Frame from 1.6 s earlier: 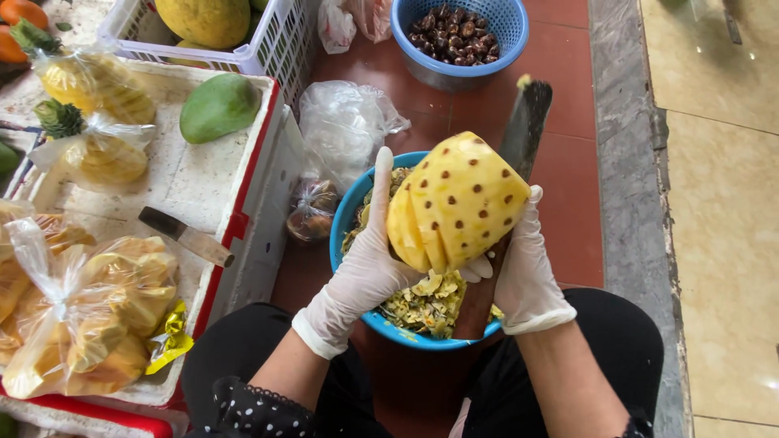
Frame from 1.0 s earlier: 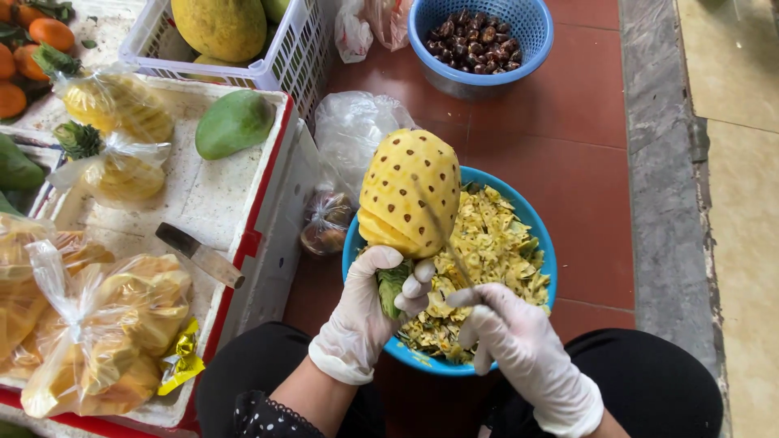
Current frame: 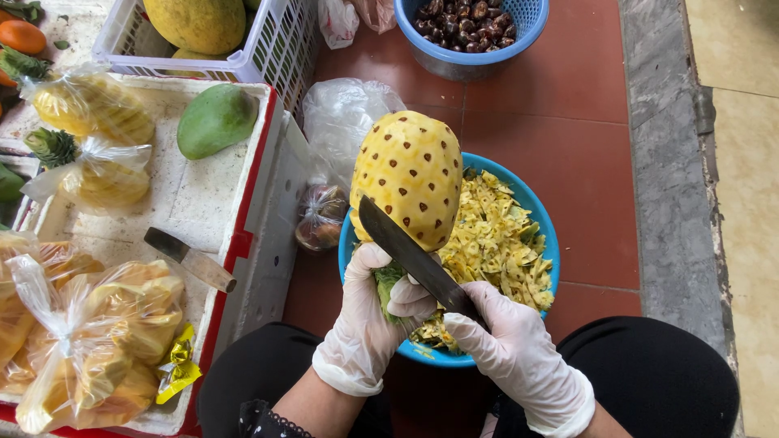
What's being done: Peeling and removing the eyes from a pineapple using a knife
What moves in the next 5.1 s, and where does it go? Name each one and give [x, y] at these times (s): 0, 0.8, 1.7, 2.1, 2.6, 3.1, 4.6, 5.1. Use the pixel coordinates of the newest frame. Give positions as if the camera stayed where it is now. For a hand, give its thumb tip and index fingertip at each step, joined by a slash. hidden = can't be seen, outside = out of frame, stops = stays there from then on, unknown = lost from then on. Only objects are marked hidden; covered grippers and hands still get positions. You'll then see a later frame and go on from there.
peeled yellow pineapple: [408, 183] [412, 183] [418, 182] [403, 185] [419, 189] [429, 195] [434, 196] [449, 204]
long dark-bladed knife: [438, 283] [442, 276] [433, 257] [468, 288] [466, 286] [464, 283] [464, 292] [459, 287]
left hand: [390, 254]/[413, 262] [394, 252]/[421, 255] [401, 259]/[419, 284] [388, 254]/[415, 260] [392, 257]/[426, 264] [396, 263]/[410, 296] [415, 276]/[425, 273] [415, 289]/[431, 272]
right hand: [451, 316]/[445, 297] [452, 309]/[456, 315] [443, 289]/[454, 303] [487, 299]/[432, 339] [488, 299]/[432, 341] [486, 294]/[427, 339] [472, 322]/[478, 326] [467, 322]/[473, 307]

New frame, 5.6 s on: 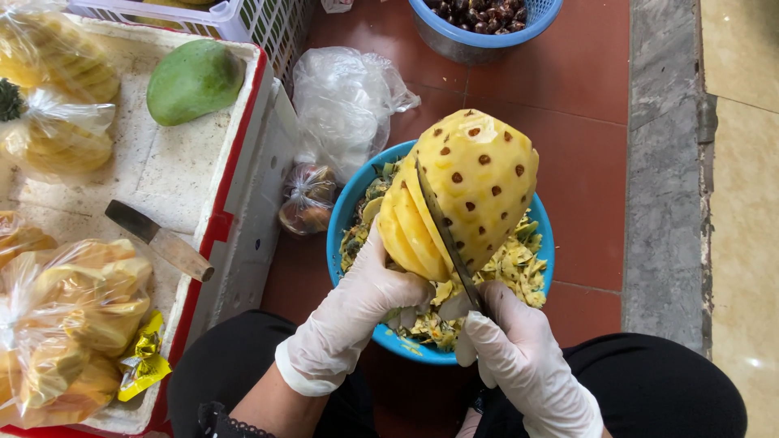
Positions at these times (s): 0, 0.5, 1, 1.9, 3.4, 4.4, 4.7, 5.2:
peeled yellow pineapple: [459, 195] [458, 201] [464, 208] [468, 220] [448, 191] [458, 195] [454, 191] [463, 197]
long dark-bladed knife: [465, 280] [495, 293] [501, 302] [491, 288] [480, 289] [479, 281] [478, 274] [472, 258]
left hand: [431, 296]/[425, 211] [432, 290]/[435, 227] [423, 282]/[445, 271] [429, 301]/[448, 258] [427, 279]/[403, 193] [433, 279]/[395, 175] [439, 267]/[379, 173] [455, 267]/[385, 179]
right hand: [472, 316]/[459, 316] [509, 342]/[461, 342] [528, 318]/[455, 362] [506, 301]/[448, 343] [488, 328]/[490, 332] [488, 324]/[485, 320] [487, 316]/[479, 323] [475, 295]/[471, 289]

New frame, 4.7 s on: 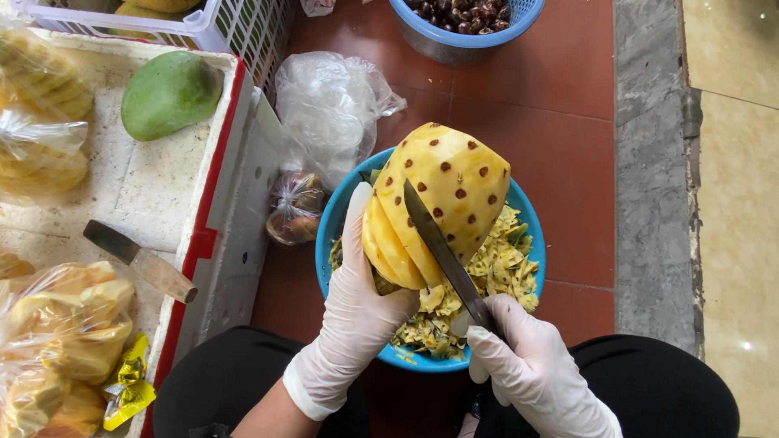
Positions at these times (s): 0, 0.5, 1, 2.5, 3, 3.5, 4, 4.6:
peeled yellow pineapple: [436, 204] [444, 210] [431, 204] [450, 218] [429, 196] [433, 201] [433, 202] [449, 208]
long dark-bladed knife: [465, 286] [457, 270] [494, 289] [485, 271] [440, 288] [476, 288] [474, 289] [478, 269]
left hand: [423, 282]/[358, 188] [439, 282]/[364, 194] [410, 290]/[372, 187] [422, 302]/[378, 193] [412, 274]/[361, 186] [414, 287]/[397, 209] [414, 290]/[383, 202] [431, 281]/[380, 184]
right hand: [474, 330]/[468, 335] [461, 310]/[458, 300] [516, 307]/[447, 346] [502, 280]/[448, 333] [447, 324]/[450, 340] [484, 329]/[481, 334] [478, 326]/[482, 324] [482, 309]/[469, 316]

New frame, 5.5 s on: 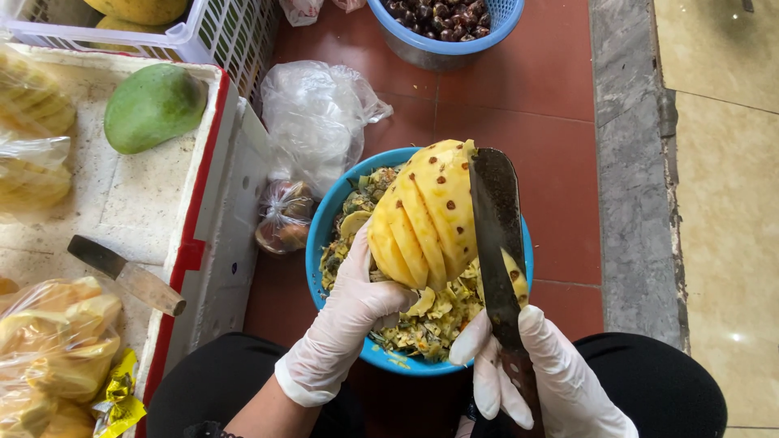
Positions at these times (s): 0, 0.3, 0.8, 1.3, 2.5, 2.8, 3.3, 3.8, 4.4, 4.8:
peeled yellow pineapple: [435, 215] [438, 216] [444, 224] [450, 229] [429, 210] [432, 216] [417, 215] [400, 214] [409, 220] [413, 220]
long dark-bladed knife: [505, 292] [497, 290] [498, 285] [502, 284] [500, 292] [494, 278] [500, 269] [516, 293] [464, 289] [463, 288]
left hand: [408, 299]/[400, 216] [411, 300]/[400, 214] [414, 305]/[397, 202] [423, 305]/[396, 203] [408, 279]/[361, 188] [403, 292]/[364, 191] [400, 286]/[350, 195] [398, 289]/[359, 194] [388, 303]/[335, 198] [390, 304]/[342, 195]
right hand: [531, 309]/[462, 350] [523, 306]/[455, 346] [521, 299]/[449, 342] [523, 295]/[453, 337] [518, 311]/[461, 345] [507, 289]/[458, 325] [503, 281]/[470, 304] [541, 290]/[468, 329] [458, 320]/[459, 330] [460, 323]/[461, 329]

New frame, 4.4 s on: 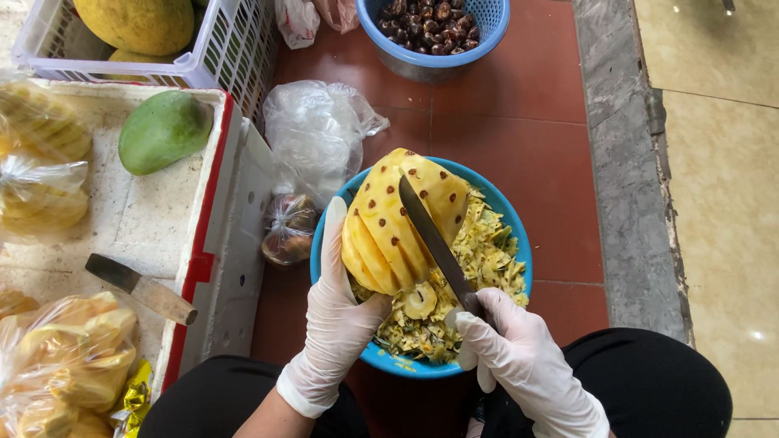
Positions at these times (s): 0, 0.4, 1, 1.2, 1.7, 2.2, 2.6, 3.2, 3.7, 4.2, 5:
peeled yellow pineapple: [403, 221] [407, 221] [424, 232] [424, 232] [431, 232] [420, 229] [426, 236] [424, 229] [405, 213] [416, 223] [421, 228]
long dark-bladed knife: [459, 285] [458, 284] [468, 275] [471, 275] [466, 264] [495, 287] [492, 280] [509, 272] [449, 293] [452, 285] [481, 286]
left hand: [386, 300]/[333, 204] [389, 301]/[340, 201] [402, 295]/[339, 210] [402, 297]/[338, 208] [403, 295]/[353, 207] [406, 295]/[348, 204] [402, 300]/[359, 214] [390, 299]/[356, 203] [389, 278]/[326, 197] [388, 291]/[336, 207] [393, 296]/[352, 201]
right hand: [453, 313]/[456, 325] [456, 316]/[458, 324] [470, 306]/[457, 319] [476, 312]/[456, 324] [459, 296]/[453, 300] [520, 290]/[451, 346] [517, 284]/[451, 334] [534, 285]/[469, 340] [448, 326]/[451, 332] [451, 318]/[453, 328] [503, 288]/[445, 341]

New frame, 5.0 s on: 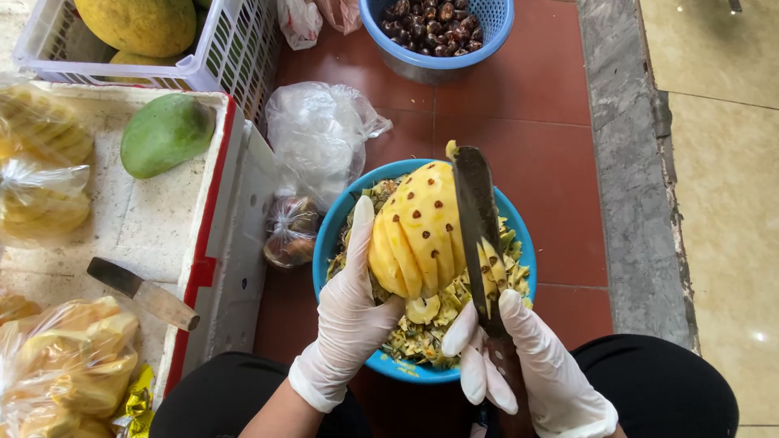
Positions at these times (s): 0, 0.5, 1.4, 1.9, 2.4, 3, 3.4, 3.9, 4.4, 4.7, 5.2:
long dark-bladed knife: [487, 290] [484, 289] [489, 284] [479, 276] [508, 296] [443, 299] [446, 294] [446, 271] [470, 289] [468, 293] [466, 282]
left hand: [397, 298]/[357, 203] [402, 293]/[356, 204] [386, 293]/[353, 198] [383, 291]/[354, 201] [368, 289]/[381, 217] [391, 284]/[349, 198] [389, 298]/[354, 200] [396, 294]/[365, 210] [393, 297]/[362, 200] [390, 297]/[360, 199] [392, 299]/[370, 202]
right hand: [509, 292]/[450, 344] [503, 290]/[447, 345] [498, 295]/[456, 335] [485, 282]/[446, 327] [525, 283]/[472, 340] [438, 328]/[443, 340] [440, 322]/[449, 336] [445, 288]/[430, 319] [481, 300]/[431, 338] [484, 297]/[436, 343] [479, 285]/[433, 334]

